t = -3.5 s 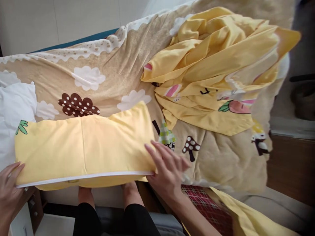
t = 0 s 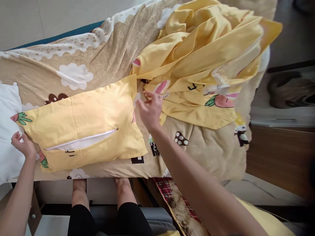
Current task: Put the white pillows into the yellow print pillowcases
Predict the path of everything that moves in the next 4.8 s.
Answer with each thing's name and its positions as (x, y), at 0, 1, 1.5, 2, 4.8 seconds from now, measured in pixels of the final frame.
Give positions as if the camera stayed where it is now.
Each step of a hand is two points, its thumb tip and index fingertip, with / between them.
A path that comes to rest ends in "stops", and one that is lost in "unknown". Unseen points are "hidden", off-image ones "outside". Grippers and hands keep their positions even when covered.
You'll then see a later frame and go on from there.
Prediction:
yellow bunny-print pillowcase with white pillow: (84, 128) (84, 129) (83, 130) (84, 129) (84, 154)
left hand: (25, 134)/(22, 132) (119, 120)/(120, 118) unknown
right hand: (135, 102)/(138, 96) (140, 107)/(134, 98) (129, 125)/(117, 124) (136, 124)/(133, 114) (130, 193)/(123, 189)

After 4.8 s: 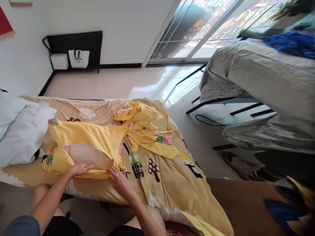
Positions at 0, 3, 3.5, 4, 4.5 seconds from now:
yellow bunny-print pillowcase with white pillow: (85, 147) (85, 159) stops
left hand: (92, 165)/(87, 171) (122, 178)/(126, 173) (118, 184)/(118, 186) unknown
right hand: (111, 175)/(107, 173) (133, 190)/(129, 189) (136, 187)/(131, 189) (135, 195)/(131, 198) (132, 193)/(129, 196)

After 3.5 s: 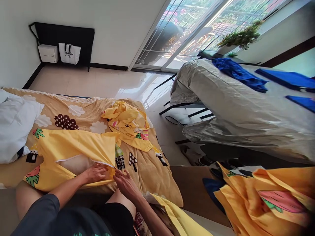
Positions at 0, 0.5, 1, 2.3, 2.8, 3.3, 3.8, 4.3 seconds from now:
yellow bunny-print pillowcase with white pillow: (73, 156) (74, 157) (74, 158) (79, 161) (78, 163) (79, 164) (78, 183) (92, 196)
right hand: (118, 179)/(115, 182) (117, 186)/(114, 189) (115, 185)/(113, 188) (109, 191)/(107, 195) (102, 193)/(99, 197) (105, 183)/(106, 184) (75, 204)/(76, 214) (101, 168)/(107, 149)

